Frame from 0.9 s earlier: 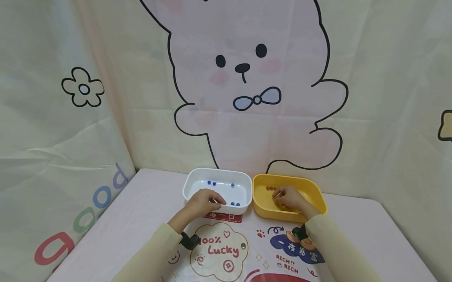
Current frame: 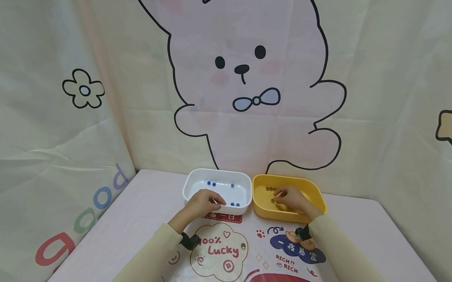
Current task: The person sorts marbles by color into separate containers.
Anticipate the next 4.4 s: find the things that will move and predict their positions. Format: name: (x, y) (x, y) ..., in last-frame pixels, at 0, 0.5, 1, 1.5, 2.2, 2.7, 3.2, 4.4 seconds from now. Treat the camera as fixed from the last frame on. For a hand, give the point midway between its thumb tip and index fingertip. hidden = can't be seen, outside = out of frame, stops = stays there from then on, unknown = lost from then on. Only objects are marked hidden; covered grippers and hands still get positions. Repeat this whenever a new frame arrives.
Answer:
right hand: (279, 200) (278, 199) (269, 207) (257, 225) (246, 244) stops

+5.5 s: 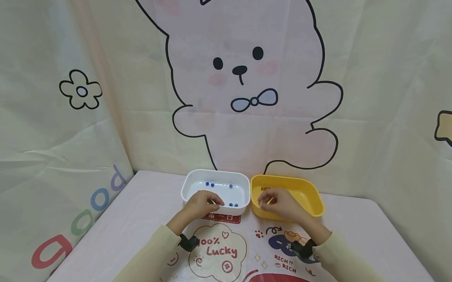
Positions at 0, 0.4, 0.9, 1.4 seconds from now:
green glass marble: (260, 204) (265, 195) (269, 192) hidden
right hand: (263, 206) (269, 198) (273, 194) unknown

